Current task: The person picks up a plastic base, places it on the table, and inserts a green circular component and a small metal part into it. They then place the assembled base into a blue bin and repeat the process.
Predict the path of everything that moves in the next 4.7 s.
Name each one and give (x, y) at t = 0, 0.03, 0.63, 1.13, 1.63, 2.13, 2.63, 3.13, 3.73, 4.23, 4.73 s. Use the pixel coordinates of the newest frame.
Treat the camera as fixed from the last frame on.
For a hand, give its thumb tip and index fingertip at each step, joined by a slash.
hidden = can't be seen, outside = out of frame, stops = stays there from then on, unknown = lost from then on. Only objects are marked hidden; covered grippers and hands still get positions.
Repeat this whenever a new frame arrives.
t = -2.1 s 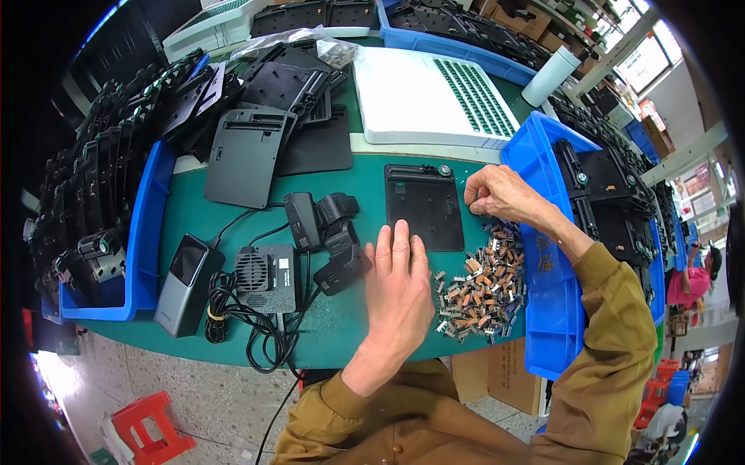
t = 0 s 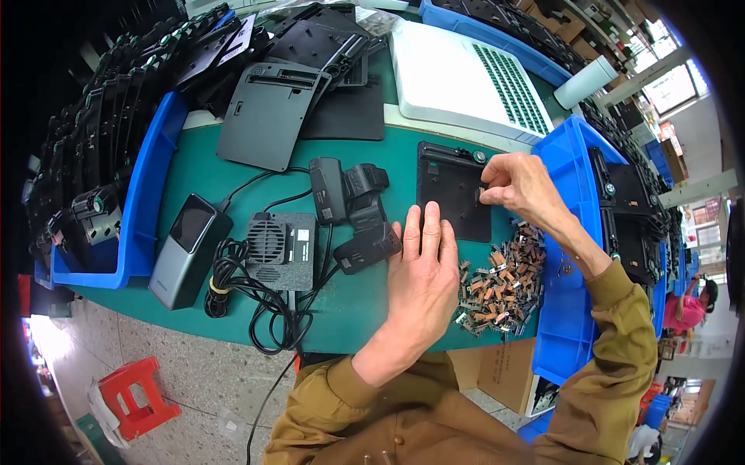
black plastic base: (454, 192) (454, 192) (450, 192) (554, 165) (636, 315) (617, 305) (626, 307) hidden hidden hidden hidden
small copper-colored metal part: (478, 195) (481, 196) (479, 193) (577, 186) (637, 337) (617, 323) (625, 329) hidden hidden hidden hidden
black plastic base: (269, 117) (269, 117) (269, 117) (269, 117) (269, 117) (269, 117) (269, 117) (269, 117) (269, 117) (262, 116) (479, 116)
left hand: (446, 262)/(444, 224) (447, 262)/(445, 224) (441, 264)/(441, 221) (431, 253)/(433, 189) (424, 252)/(431, 194) (423, 253)/(429, 197) (436, 259)/(439, 206) (445, 267)/(446, 230) (445, 273)/(448, 232) (455, 272)/(455, 230) (445, 265)/(434, 218)
right hand: (487, 196)/(491, 184) (488, 193)/(493, 181) (474, 164)/(469, 144) (595, 157)/(599, 129) (658, 330)/(666, 318) (636, 324)/(643, 317) (651, 302)/(658, 295) (543, 134)/(542, 125) (455, 95)/(451, 91) (292, 125)/(311, 134) (506, 125)/(525, 139)

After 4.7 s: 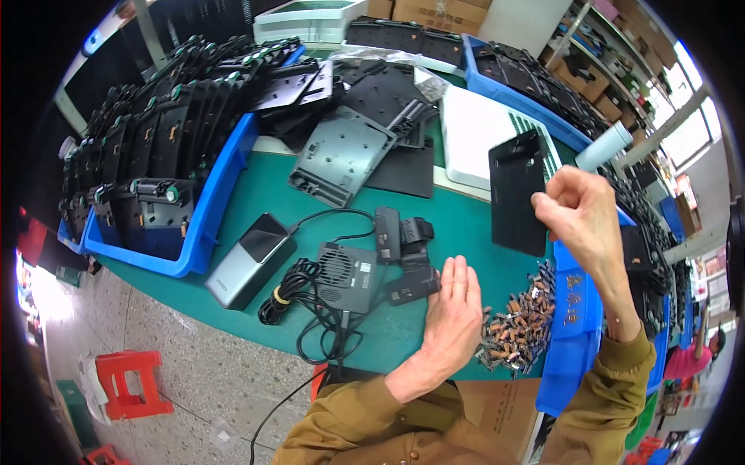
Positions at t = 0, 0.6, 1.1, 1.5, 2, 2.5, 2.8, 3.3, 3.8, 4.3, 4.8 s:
black plastic base: (517, 193) (473, 241) (476, 249) stops
green circular component: hidden hidden hidden hidden hidden hidden (535, 187) (507, 217) (498, 219) stops
left hand: (472, 310)/(467, 269) (471, 302)/(465, 249) unknown
right hand: (535, 198)/(547, 210) (461, 237)/(470, 243) (490, 233)/(488, 212) (519, 201)/(516, 192) (542, 190)/(539, 185) (543, 192)/(541, 186) (544, 189)/(538, 181) (509, 216)/(502, 210) (502, 221)/(503, 218) (508, 221)/(501, 211) (507, 220)/(506, 212)

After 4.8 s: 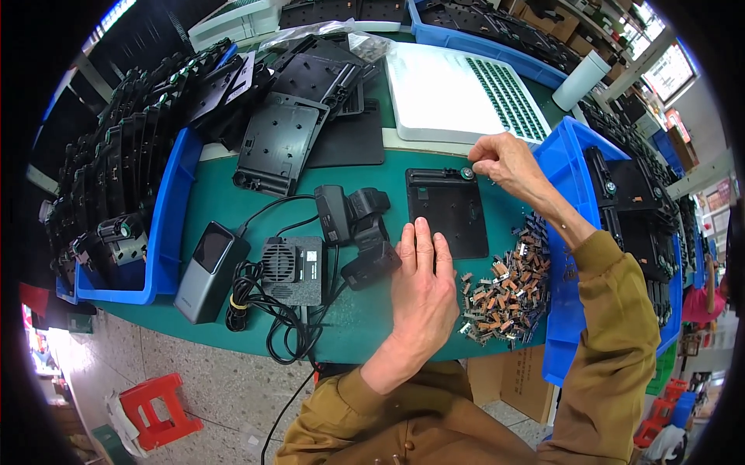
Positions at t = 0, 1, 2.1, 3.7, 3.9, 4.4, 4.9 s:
small copper-colored metal part: hidden hidden hidden (483, 202) (479, 204) (472, 215) (472, 212)
right hand: (475, 172)/(474, 164) (470, 173)/(462, 165) (517, 224)/(509, 216) (491, 208)/(479, 197) (491, 206)/(474, 200) (486, 214)/(474, 210) (484, 214)/(475, 207)

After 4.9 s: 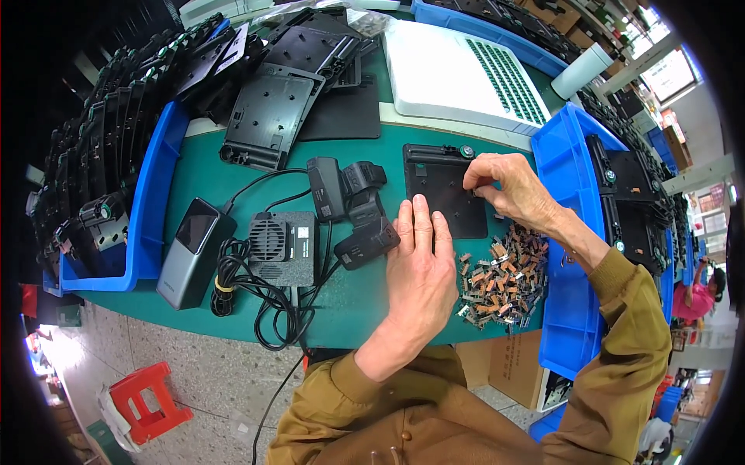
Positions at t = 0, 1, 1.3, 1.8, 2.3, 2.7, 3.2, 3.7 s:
black plastic base: (445, 191) (445, 191) (445, 191) (445, 191) (445, 191) (445, 194) (492, 167) (655, 211)
green circular component: (467, 151) (467, 151) (467, 151) (467, 151) (467, 151) (469, 154) (524, 127) (689, 217)
small copper-colored metal part: (471, 192) (472, 194) (475, 191) (476, 192) (475, 190) (475, 190) (524, 171) (666, 235)
left hand: (444, 258)/(435, 216) (445, 258)/(437, 216) (444, 257)/(437, 216) (445, 257)/(438, 215) (443, 257)/(436, 215) (440, 260)/(435, 215) (437, 253)/(432, 191) (427, 247)/(425, 190)
right hand: (484, 194)/(475, 187) (485, 191)/(475, 182) (486, 189)/(475, 181) (486, 190)/(474, 182) (490, 174)/(480, 158) (476, 169)/(458, 145) (529, 146)/(518, 114) (677, 225)/(683, 201)

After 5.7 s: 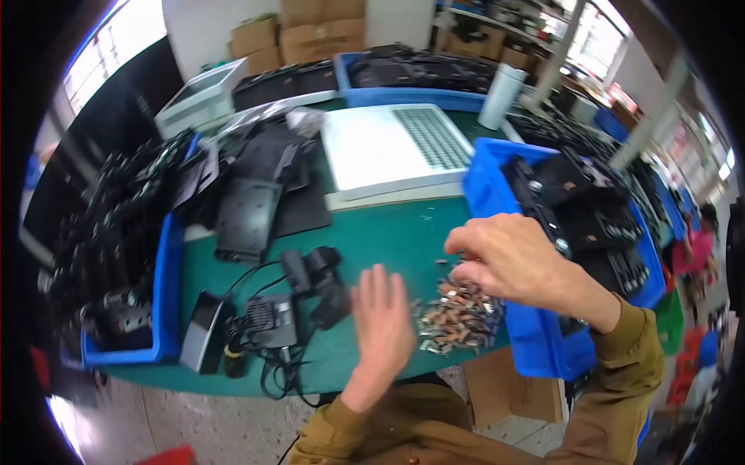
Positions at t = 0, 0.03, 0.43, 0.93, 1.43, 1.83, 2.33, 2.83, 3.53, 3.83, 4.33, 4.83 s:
black plastic base: (247, 220) (247, 220) (247, 220) (244, 224) (249, 216) (252, 215) (251, 220) (250, 234) (248, 230) (236, 210) (410, 224) (398, 236)
left hand: (395, 309)/(387, 278) (398, 309)/(390, 278) (408, 315)/(399, 282) (415, 314)/(402, 282) (415, 308)/(397, 282) (414, 313)/(399, 278) (417, 309)/(401, 277) (430, 302)/(408, 273) (429, 300)/(411, 273) (414, 305)/(396, 275) (412, 311)/(398, 280) (405, 310)/(398, 274)
right hand: (456, 275)/(456, 253) (448, 269)/(447, 246) (324, 210)/(322, 195) (272, 213)/(280, 188) (281, 196)/(286, 181) (288, 194)/(289, 178) (288, 222)/(278, 178) (287, 227)/(235, 233) (291, 228)/(223, 220) (270, 237)/(224, 165) (383, 230)/(412, 168) (391, 225)/(411, 193)

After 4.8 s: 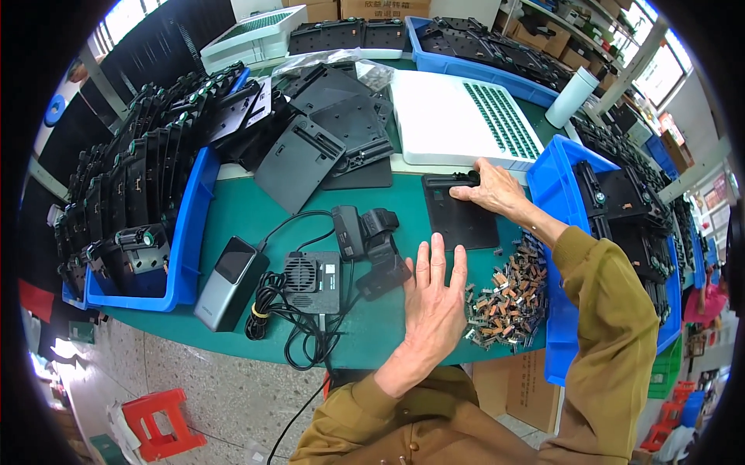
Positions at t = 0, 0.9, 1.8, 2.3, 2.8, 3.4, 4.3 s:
right hand: (453, 199)/(476, 171) (507, 149)/(502, 144) (473, 178)/(468, 169) (474, 182)/(472, 173) (479, 182)/(474, 174) (477, 183)/(471, 172) (487, 182)/(478, 173)

